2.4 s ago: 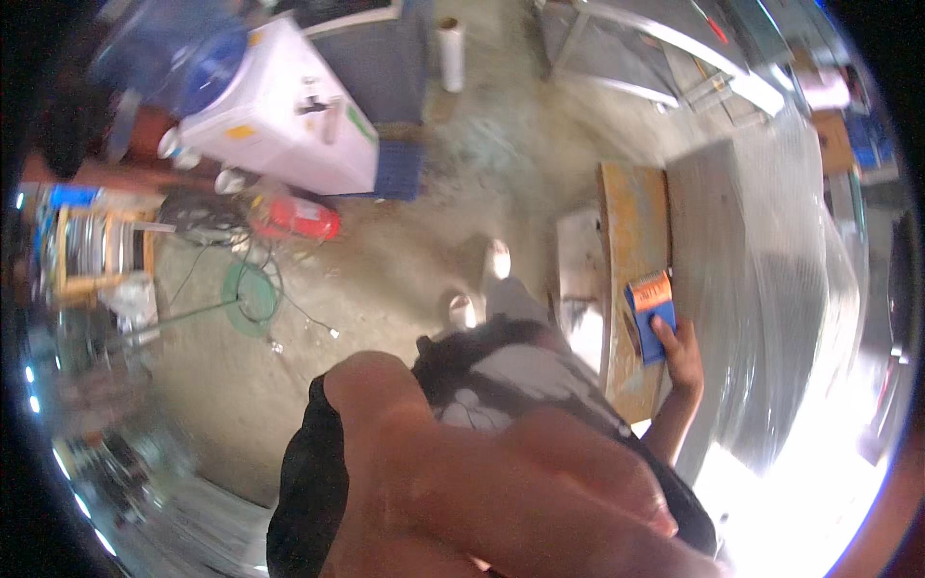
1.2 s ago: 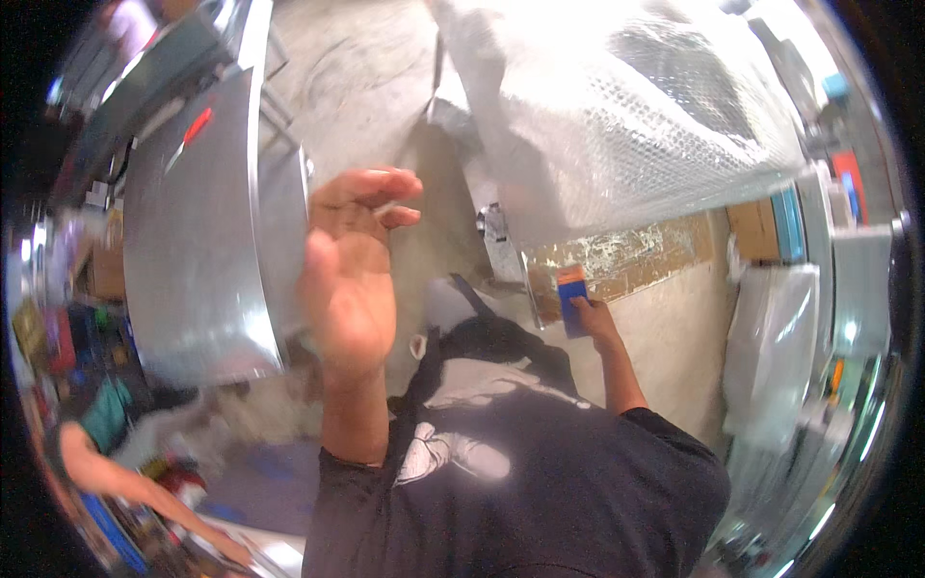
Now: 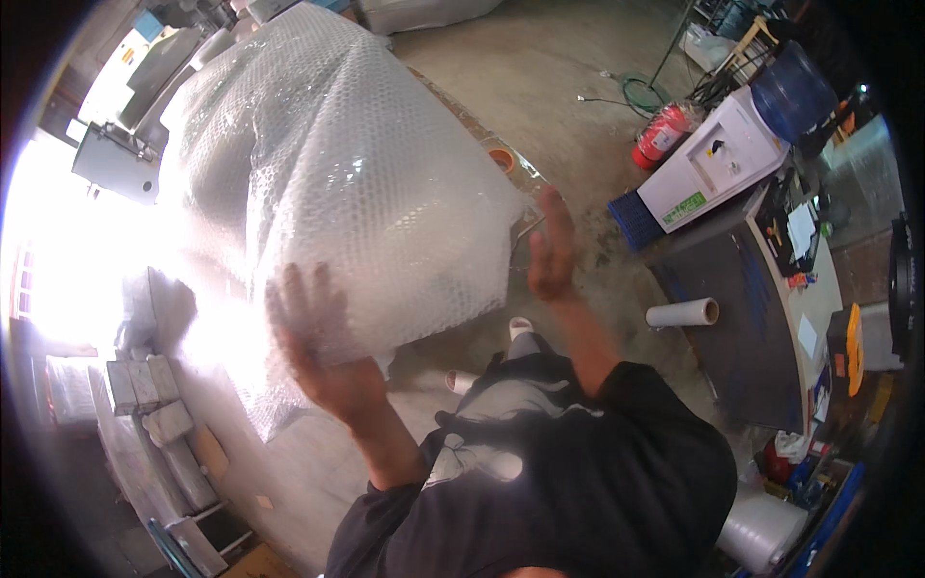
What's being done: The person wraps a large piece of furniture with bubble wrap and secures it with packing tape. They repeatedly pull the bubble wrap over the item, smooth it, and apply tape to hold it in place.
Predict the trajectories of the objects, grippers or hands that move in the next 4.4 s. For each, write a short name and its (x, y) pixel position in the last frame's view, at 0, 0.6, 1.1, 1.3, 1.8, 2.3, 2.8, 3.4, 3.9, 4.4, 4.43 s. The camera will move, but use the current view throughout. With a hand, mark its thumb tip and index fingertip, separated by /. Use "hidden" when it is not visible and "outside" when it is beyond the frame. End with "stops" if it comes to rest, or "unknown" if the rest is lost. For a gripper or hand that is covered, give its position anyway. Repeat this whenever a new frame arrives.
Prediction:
large bubble wrap sheet: (340, 202) (321, 215) (310, 202) (311, 201) (314, 200) (323, 198) (336, 203) (350, 210) (353, 258) (334, 234) (333, 235)
left hand: (279, 327)/(268, 280) (441, 308)/(434, 282) (479, 285)/(472, 277) (479, 279)/(473, 273) (482, 257)/(481, 254) (401, 384)/(407, 346) (289, 406)/(306, 390) (316, 388)/(338, 389) (298, 389)/(325, 387) stops
right hand: (534, 232)/(542, 194) (460, 268)/(464, 227) (488, 268)/(500, 220) (494, 254)/(498, 223) (498, 231)/(508, 234) (500, 217)/(510, 229) (524, 208)/(525, 221) (545, 205)/(536, 222) (530, 205)/(520, 221) (523, 205)/(510, 217) (523, 206)/(511, 218)

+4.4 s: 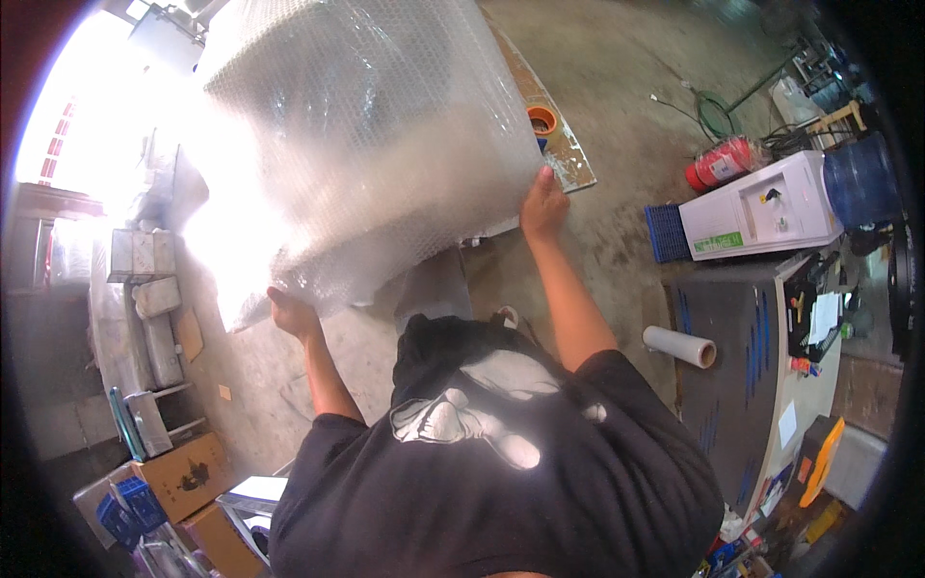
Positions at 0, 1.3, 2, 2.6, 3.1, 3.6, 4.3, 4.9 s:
blue and orange tape dispenser: (541, 124) (541, 124) (541, 124) (530, 128) (524, 186) (520, 210) (512, 234) (504, 246)
large bubble wrap sheet: (354, 147) (356, 147) (366, 94) (362, 98) (361, 127) (358, 123) (368, 120) (374, 114)
left hand: (266, 288)/(293, 298) (284, 295)/(292, 281) (522, 271)/(513, 217) (527, 245)/(520, 219) (528, 243)/(523, 222) (524, 250)/(528, 223) (472, 310)/(480, 286) (472, 233)/(500, 211)
right hand: (545, 167)/(531, 177) (545, 187)/(534, 207) (532, 191)/(523, 205) (522, 148)/(539, 134) (534, 215)/(517, 227) (516, 205)/(516, 246) (508, 238)/(501, 233) (494, 244)/(496, 241)

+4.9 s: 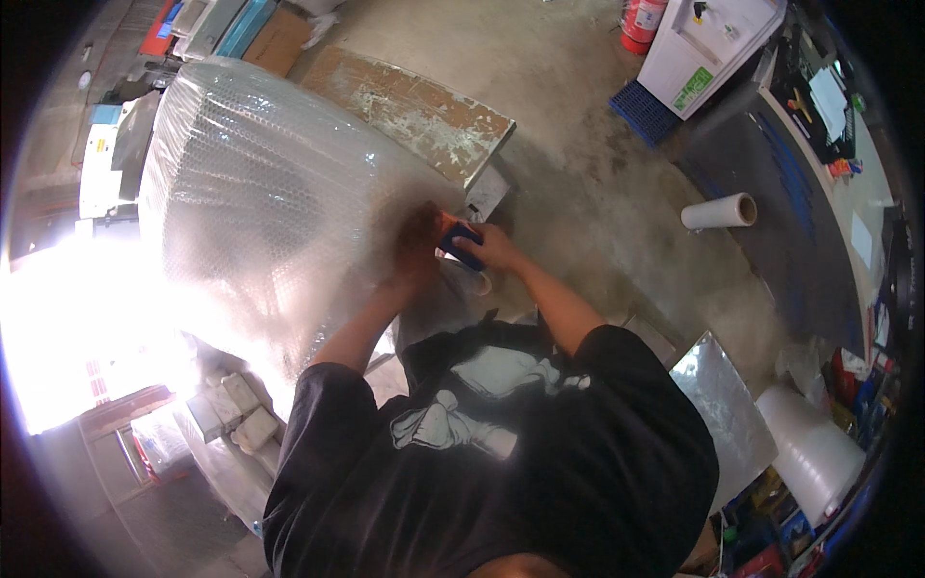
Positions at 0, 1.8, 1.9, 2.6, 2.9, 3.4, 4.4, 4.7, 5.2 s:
blue and orange tape dispenser: (461, 243) (385, 315) (391, 312) (450, 293) (469, 312) (337, 384) (414, 331) (447, 345) (403, 371)
large bubble wrap sheet: (282, 217) (326, 249) (326, 247) (305, 246) (302, 262) (306, 269) (305, 244) (297, 212) (326, 251)
left hand: (433, 246)/(439, 214) (353, 348)/(368, 344) (351, 350)/(369, 347) (442, 302)/(414, 259) (439, 309)/(418, 270) (345, 361)/(346, 339) (369, 337)/(370, 312) (372, 328)/(375, 305) (389, 359)/(391, 336)
right hand: (455, 245)/(463, 237) (397, 303)/(415, 301) (402, 301)/(420, 299) (440, 279)/(457, 277) (464, 290)/(485, 296) (362, 364)/(379, 358) (412, 329)/(434, 315) (452, 308)/(452, 311) (438, 370)/(448, 336)

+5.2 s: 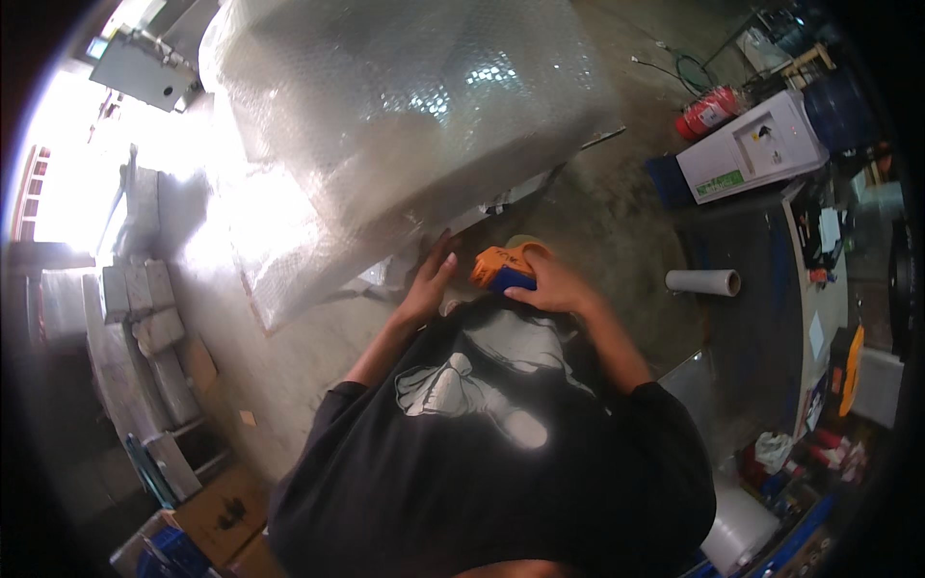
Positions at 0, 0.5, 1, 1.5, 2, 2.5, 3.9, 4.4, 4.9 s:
blue and orange tape dispenser: (507, 267) (462, 281) (462, 239) (469, 225) (577, 167) (628, 126) (597, 109) (582, 62) (657, 68)
large bubble wrap sheet: (397, 130) (397, 130) (397, 130) (397, 130) (397, 130) (397, 130) (397, 130) (397, 130) (378, 84)
left hand: (454, 263)/(456, 242) (426, 276)/(437, 266) (369, 274)/(371, 274) (362, 253)/(351, 279) (358, 259)/(338, 291) (520, 247)/(510, 248) (573, 67)/(557, 71) (494, 142)/(468, 140) (309, 204)/(292, 191)
right hand: (511, 290)/(525, 263) (472, 301)/(484, 267) (460, 268)/(479, 236) (458, 248)/(482, 218) (559, 192)/(588, 163) (628, 150)/(640, 118) (603, 108)/(607, 115) (579, 58)/(587, 66) (655, 54)/(650, 70)

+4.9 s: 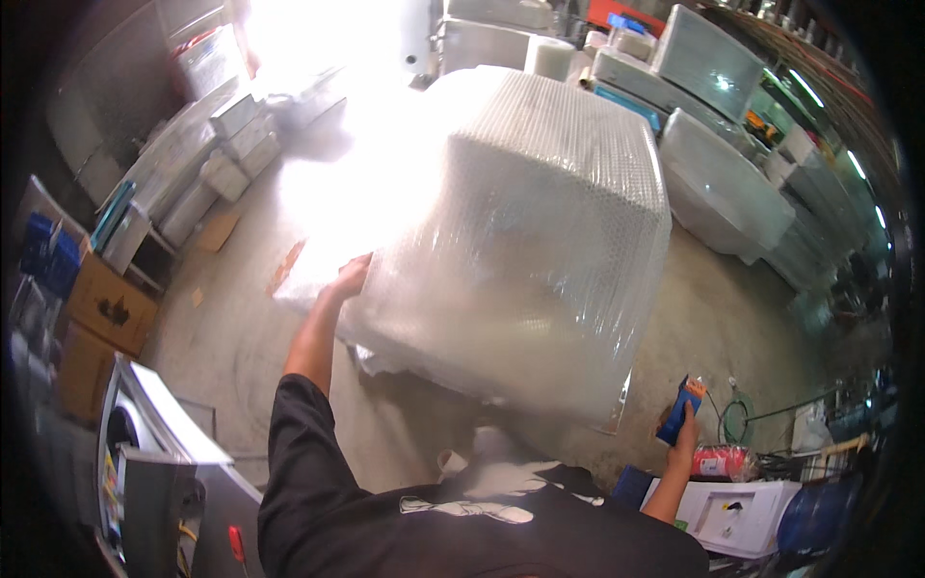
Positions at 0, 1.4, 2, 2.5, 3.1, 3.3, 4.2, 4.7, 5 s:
blue and orange tape dispenser: (681, 410) (509, 544) (492, 553) (535, 523) (623, 477) (649, 475) (634, 319) (636, 298) (636, 298)
large bubble wrap sheet: (499, 246) (510, 241) (393, 184) (488, 252) (538, 256) (562, 246) (636, 211) (627, 148) (601, 127)
left hand: (373, 271)/(375, 250) (350, 169)/(339, 169) (266, 19)/(276, 3) (450, 52)/(455, 49) (567, 145)/(549, 119) (563, 148)/(544, 123) (574, 156)/(556, 122) (579, 116)/(510, 110) (540, 102)/(518, 89)
right hand: (690, 399)/(675, 408) (533, 546)/(526, 545) (517, 544)/(509, 541) (545, 513)/(539, 515) (627, 474)/(619, 485) (654, 470)/(646, 480) (640, 332)/(635, 323) (664, 249)/(642, 251) (620, 83)/(610, 86)

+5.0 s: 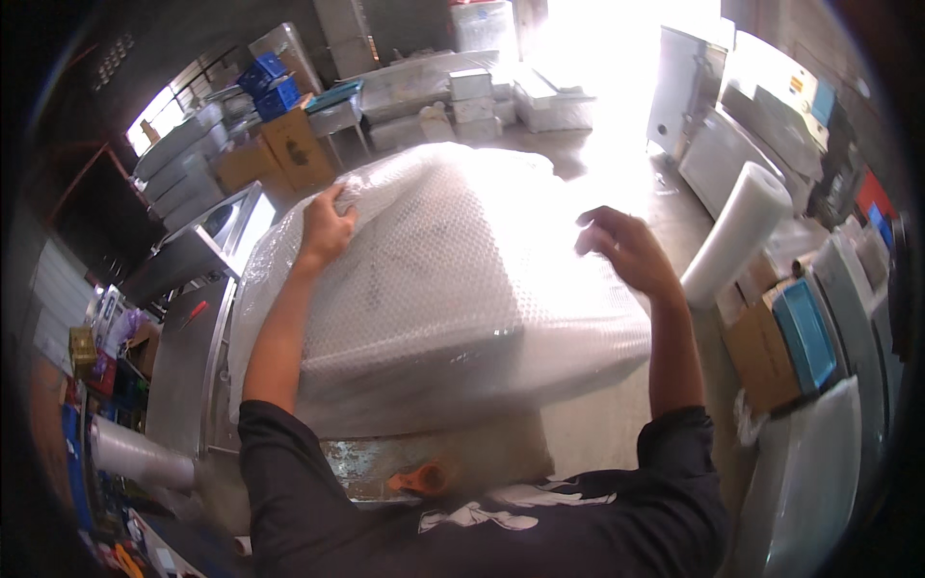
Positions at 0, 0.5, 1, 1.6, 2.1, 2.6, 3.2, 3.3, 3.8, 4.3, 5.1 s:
large bubble wrap sheet: (441, 282) (398, 290) (446, 288) (458, 275) (471, 286) (463, 286) (395, 296) (394, 310) (408, 307) (376, 322) (378, 328)
left hand: (358, 210)/(349, 188) (430, 259)/(459, 243) (429, 250)/(458, 226) (285, 231)/(275, 220) (281, 267)/(274, 255) (272, 325)/(259, 298) (199, 252)/(196, 249) (200, 272)/(198, 270) (256, 254)/(262, 227) (375, 282)/(380, 237) (367, 297)/(370, 248)
right hand: (577, 237)/(574, 236) (359, 186)/(379, 160) (608, 170)/(603, 169) (603, 103)/(630, 95) (632, 219)/(641, 240) (575, 254)/(588, 207) (576, 138)/(579, 124) (582, 156)/(587, 139) (585, 264)/(576, 248) (428, 195)/(436, 165) (390, 263)/(414, 223)

